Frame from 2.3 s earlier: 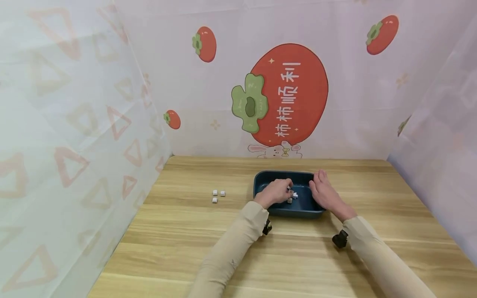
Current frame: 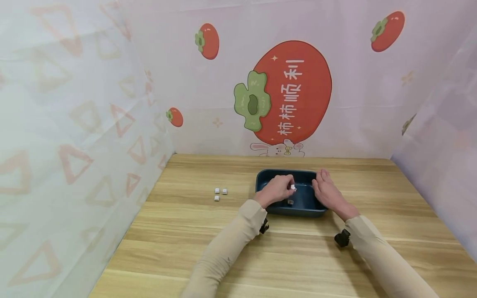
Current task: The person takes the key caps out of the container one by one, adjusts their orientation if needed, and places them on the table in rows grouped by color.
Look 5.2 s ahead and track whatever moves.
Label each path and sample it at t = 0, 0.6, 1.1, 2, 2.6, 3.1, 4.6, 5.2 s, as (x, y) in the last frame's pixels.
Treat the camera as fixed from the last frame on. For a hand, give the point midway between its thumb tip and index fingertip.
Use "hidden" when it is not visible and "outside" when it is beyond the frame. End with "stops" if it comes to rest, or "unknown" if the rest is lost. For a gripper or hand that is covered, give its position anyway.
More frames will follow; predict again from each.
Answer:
white key cap: (293, 188) (282, 181) (269, 181) (241, 185) (231, 193) (228, 196) hidden (224, 199)
left hand: (296, 191) (285, 185) (272, 185) (243, 190) (230, 196) (226, 199) (225, 198) (237, 184)

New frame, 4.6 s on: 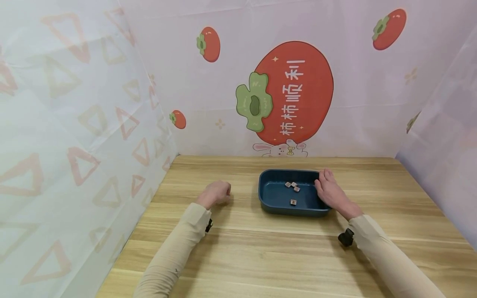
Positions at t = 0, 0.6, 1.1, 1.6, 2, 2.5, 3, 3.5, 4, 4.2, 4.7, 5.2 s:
left hand: (228, 199) (240, 185) (253, 177) (268, 177) (285, 183) (296, 193) (301, 199) (303, 196) (302, 198) (300, 199) (293, 198) (286, 186)

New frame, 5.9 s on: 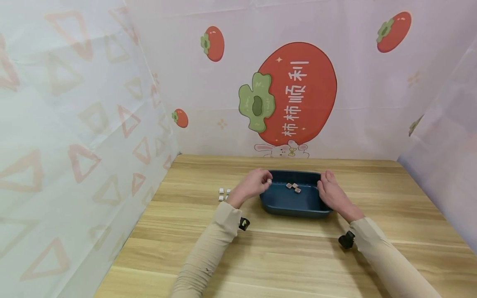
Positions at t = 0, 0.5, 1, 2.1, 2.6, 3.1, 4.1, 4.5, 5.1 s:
tan key cap: (269, 180) (253, 182) (238, 188) (221, 204) stops
left hand: (272, 182) (254, 185) (239, 190) (221, 207) (220, 205) (229, 195) (256, 185) (269, 185) (283, 184)

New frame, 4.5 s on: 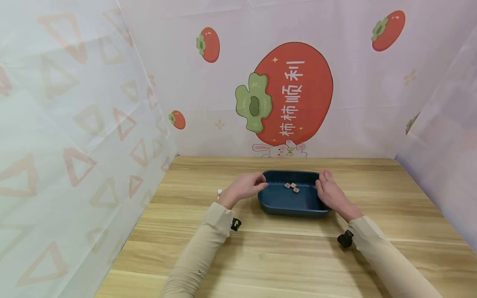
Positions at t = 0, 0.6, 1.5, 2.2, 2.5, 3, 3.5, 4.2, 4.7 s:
left hand: (267, 185) (281, 184) (295, 188) (301, 189) (300, 190) (299, 192) (299, 192) (300, 186) (295, 186)

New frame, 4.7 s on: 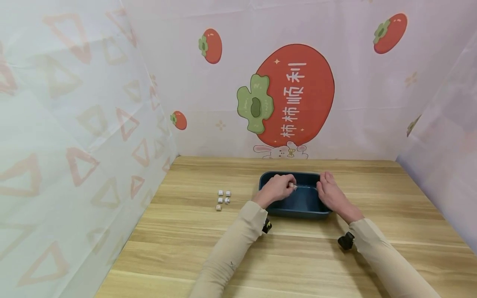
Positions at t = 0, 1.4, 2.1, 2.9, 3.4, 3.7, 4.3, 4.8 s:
tan key cap: (294, 187) (264, 186) (244, 194) (230, 205) (227, 207) stops
left hand: (296, 188) (266, 189) (245, 196) (230, 208) (228, 211) (228, 211) (233, 197) (245, 187)

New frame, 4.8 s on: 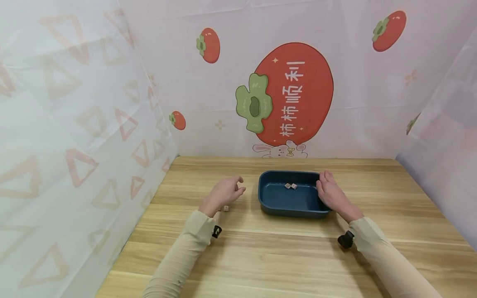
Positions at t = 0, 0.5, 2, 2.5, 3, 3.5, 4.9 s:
left hand: (244, 187) (260, 181) (292, 184) (296, 186) (296, 187) (297, 187) (282, 175)

